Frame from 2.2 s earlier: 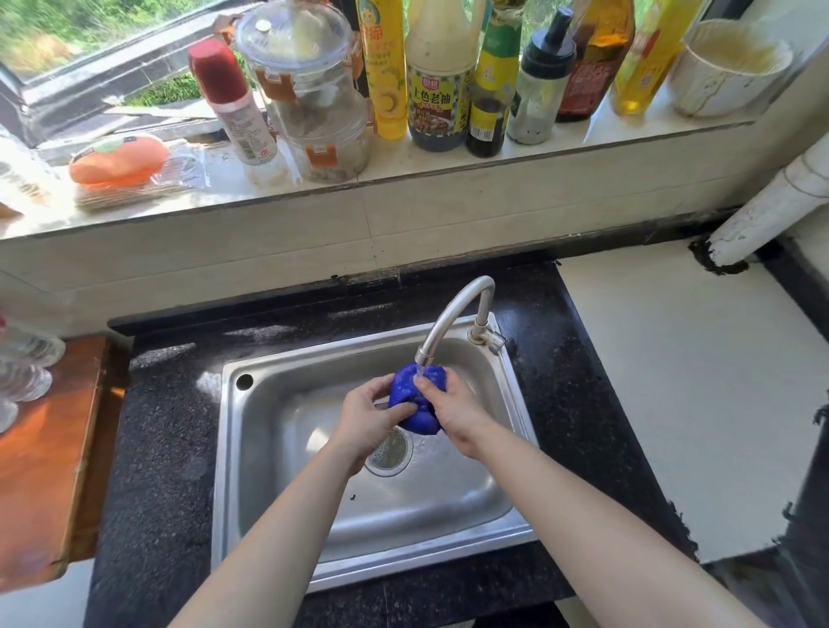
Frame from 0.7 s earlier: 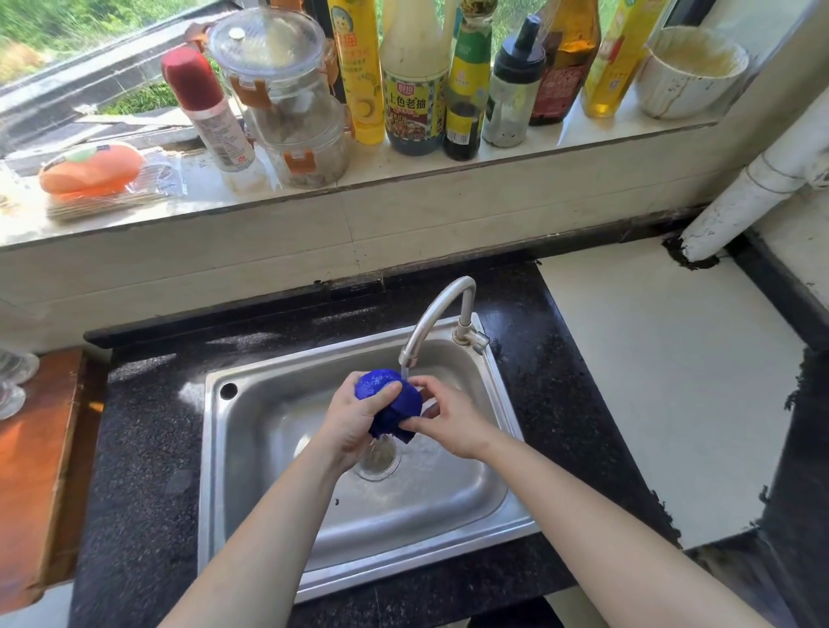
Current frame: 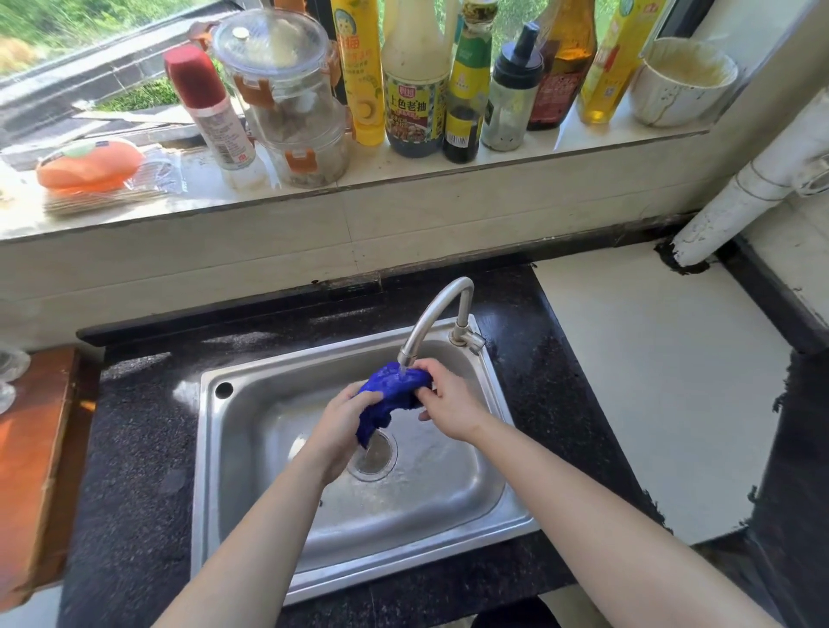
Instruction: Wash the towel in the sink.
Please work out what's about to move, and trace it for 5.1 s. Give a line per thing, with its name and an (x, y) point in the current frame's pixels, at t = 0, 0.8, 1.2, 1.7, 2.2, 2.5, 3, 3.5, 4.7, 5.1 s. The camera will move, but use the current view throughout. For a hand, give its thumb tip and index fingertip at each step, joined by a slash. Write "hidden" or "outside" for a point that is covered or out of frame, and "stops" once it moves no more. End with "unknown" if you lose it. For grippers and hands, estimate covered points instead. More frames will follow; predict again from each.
blue towel: (390, 394) (391, 390) (402, 392) (409, 393) (403, 392) (399, 396) (395, 388) (392, 384) (401, 390) (409, 390)
left hand: (386, 397)/(388, 391) (380, 389)/(386, 389) (385, 383)/(389, 387) (397, 383)/(393, 386) (391, 405)/(382, 377) (392, 415)/(383, 379) (384, 372)/(373, 387) (385, 391)/(380, 360) (395, 375)/(385, 398) (406, 406)/(397, 385)
right hand: (420, 388)/(407, 368) (396, 395)/(408, 395) (425, 402)/(419, 361) (427, 380)/(424, 386) (429, 419)/(420, 357) (410, 423)/(417, 369) (400, 406)/(408, 408) (394, 419)/(404, 363) (412, 408)/(410, 398) (420, 414)/(416, 363)

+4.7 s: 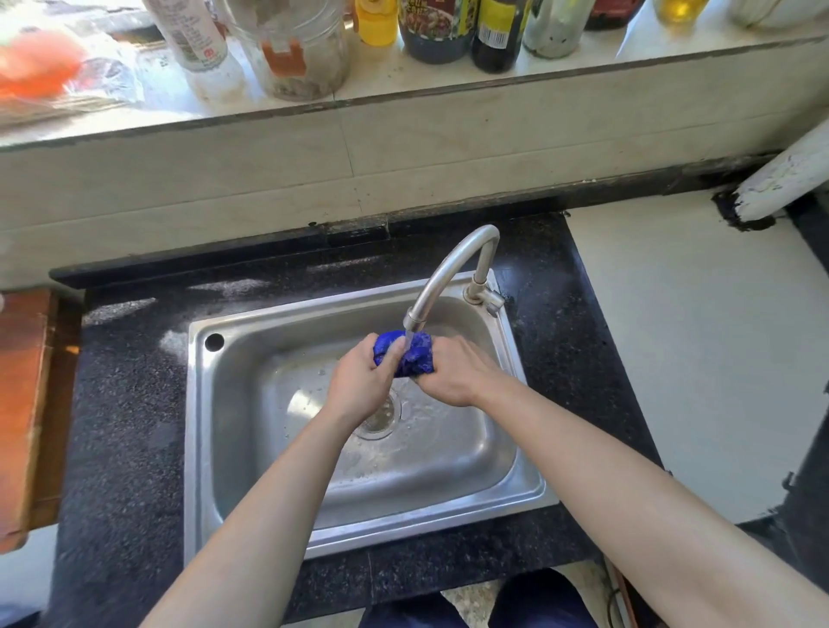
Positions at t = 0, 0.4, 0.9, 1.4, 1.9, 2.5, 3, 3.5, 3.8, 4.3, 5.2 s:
blue towel: (407, 354) (416, 354) (411, 359) (385, 358) (390, 374) (401, 395) (400, 402) (386, 396) (380, 378) (385, 381) (385, 391)
left hand: (401, 337)/(388, 362) (412, 373)/(402, 348) (396, 369)/(404, 356) (390, 343)/(397, 352) (370, 357)/(395, 360) (396, 425)/(398, 419) (405, 443)/(394, 418) (365, 407)/(354, 395) (361, 415)/(348, 371) (339, 355)/(342, 374) (351, 384)/(366, 388)
right hand: (418, 373)/(417, 363) (427, 380)/(425, 323) (429, 373)/(429, 369) (481, 337)/(497, 303) (496, 285)/(501, 280) (440, 394)/(422, 323) (459, 402)/(415, 351) (416, 413)/(429, 410) (407, 411)/(407, 352) (430, 407)/(412, 366) (398, 372)/(444, 330)

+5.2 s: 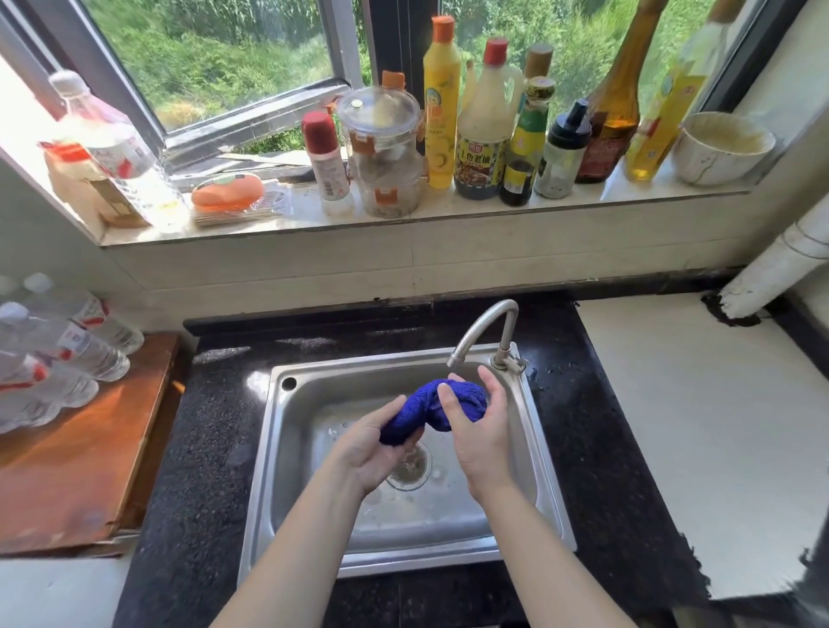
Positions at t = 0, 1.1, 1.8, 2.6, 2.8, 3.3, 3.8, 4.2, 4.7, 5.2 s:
blue towel: (431, 407) (411, 436) (414, 429) (424, 432) (425, 431) (423, 429) (420, 433) (417, 432) (414, 430) (405, 412)
left hand: (407, 401)/(417, 405) (385, 380)/(372, 420) (390, 399)/(390, 387) (420, 443)/(409, 433) (418, 461)/(398, 433) (418, 459)/(410, 444) (424, 452)/(412, 433) (409, 446)/(413, 408) (395, 441)/(399, 424) (396, 447)/(393, 423)
right hand: (443, 389)/(475, 366) (418, 416)/(429, 420) (432, 382)/(425, 394) (448, 386)/(446, 386) (445, 389)/(451, 381) (449, 394)/(442, 370) (448, 438)/(433, 386) (434, 436)/(439, 425) (416, 455)/(433, 451) (433, 401)/(426, 390)

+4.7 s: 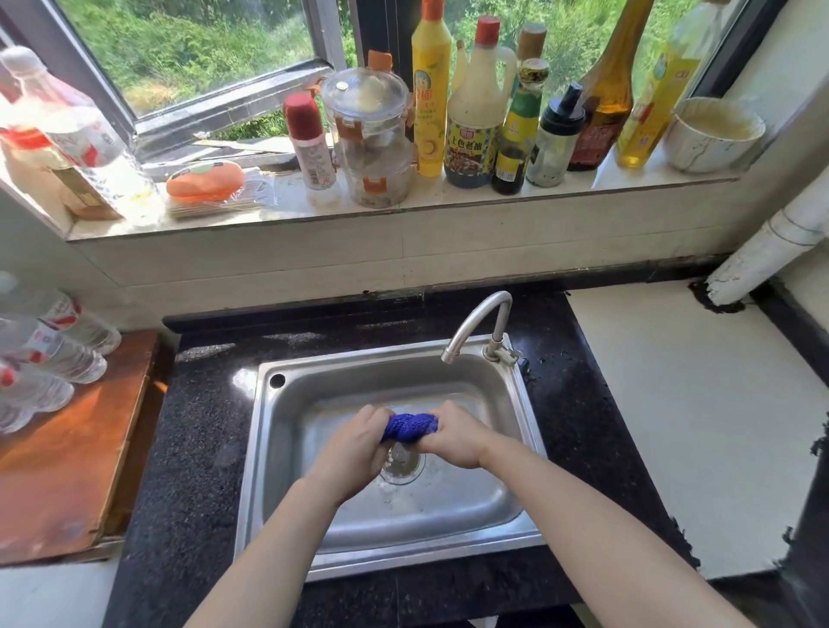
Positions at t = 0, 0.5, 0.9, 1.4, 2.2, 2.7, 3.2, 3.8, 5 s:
blue towel: (409, 426) (401, 408) (419, 412) (407, 422) (416, 448) (419, 442) (411, 433) (426, 440) (422, 443)
left hand: (390, 437)/(394, 420) (392, 445)/(388, 420) (405, 407)/(389, 404) (384, 413)/(387, 408) (395, 403)/(372, 431) (390, 408)/(366, 432) (378, 425)/(385, 431) (415, 466)/(394, 446) (413, 457)/(402, 455)
right hand: (412, 451)/(430, 447) (429, 397)/(422, 385) (451, 371)/(446, 381) (441, 370)/(439, 398) (405, 406)/(410, 416) (419, 388)/(435, 403) (456, 402)/(442, 383) (447, 380)/(451, 392) (443, 401)/(429, 387)

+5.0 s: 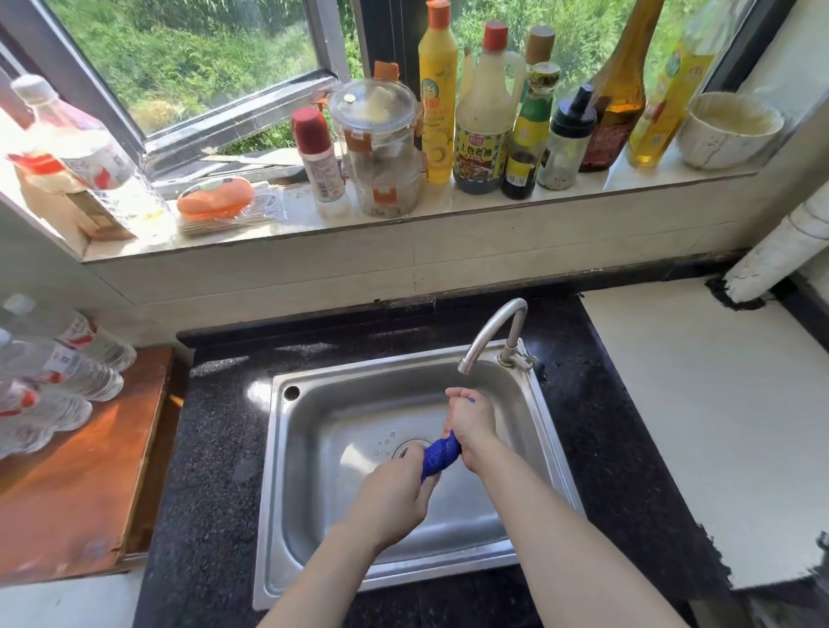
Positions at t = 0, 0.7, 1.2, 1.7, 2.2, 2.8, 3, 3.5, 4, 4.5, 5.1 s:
blue towel: (440, 454) (396, 428) (401, 438) (429, 445) (398, 438) (387, 431) (384, 426) (386, 432) (388, 427) (386, 429) (388, 436)
left hand: (432, 470)/(421, 469) (372, 419)/(374, 421) (384, 396)/(388, 427) (402, 410)/(391, 449) (379, 413)/(359, 417) (377, 418)/(362, 420) (373, 420)/(360, 424) (376, 445)/(378, 422) (374, 439)/(367, 426) (375, 446)/(376, 425) (380, 467)/(383, 426)
right hand: (459, 410)/(445, 397) (421, 388)/(413, 393) (432, 390)/(419, 401) (445, 386)/(436, 413) (406, 397)/(424, 418) (393, 454)/(395, 415) (395, 418)/(403, 414) (398, 408)/(406, 428) (394, 405)/(406, 428) (410, 443)/(398, 406) (410, 441)/(406, 415)

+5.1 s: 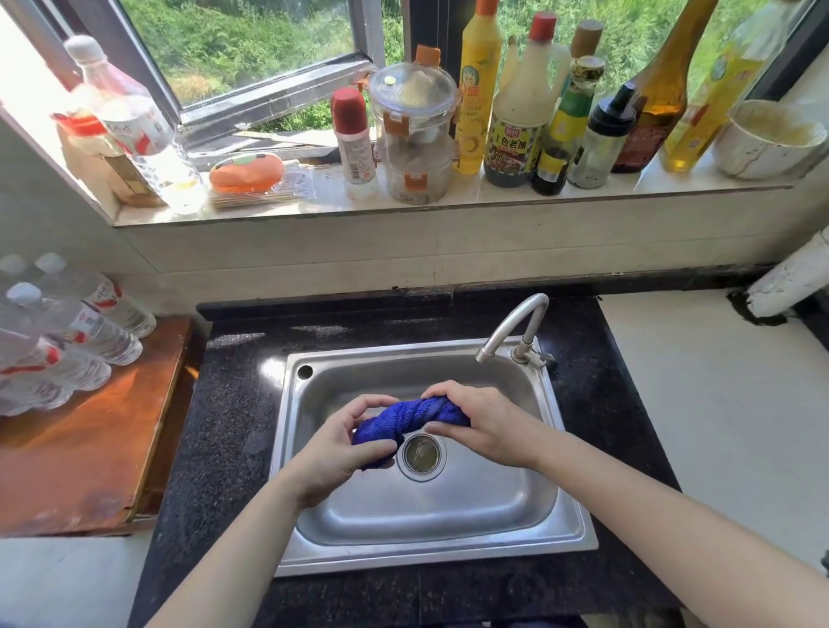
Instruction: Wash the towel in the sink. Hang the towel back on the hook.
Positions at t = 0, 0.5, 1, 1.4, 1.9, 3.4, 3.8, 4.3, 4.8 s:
blue towel: (405, 418) (407, 411) (406, 418) (390, 409) (394, 398) hidden hidden hidden hidden
left hand: (396, 447)/(401, 408) (392, 421)/(395, 391) (396, 437)/(389, 405) (377, 393)/(401, 367) (365, 376)/(365, 349) unknown
right hand: (427, 424)/(424, 399) (422, 403)/(429, 427) (425, 425)/(427, 411) (425, 421)/(417, 397) (422, 392)/(427, 388) unknown

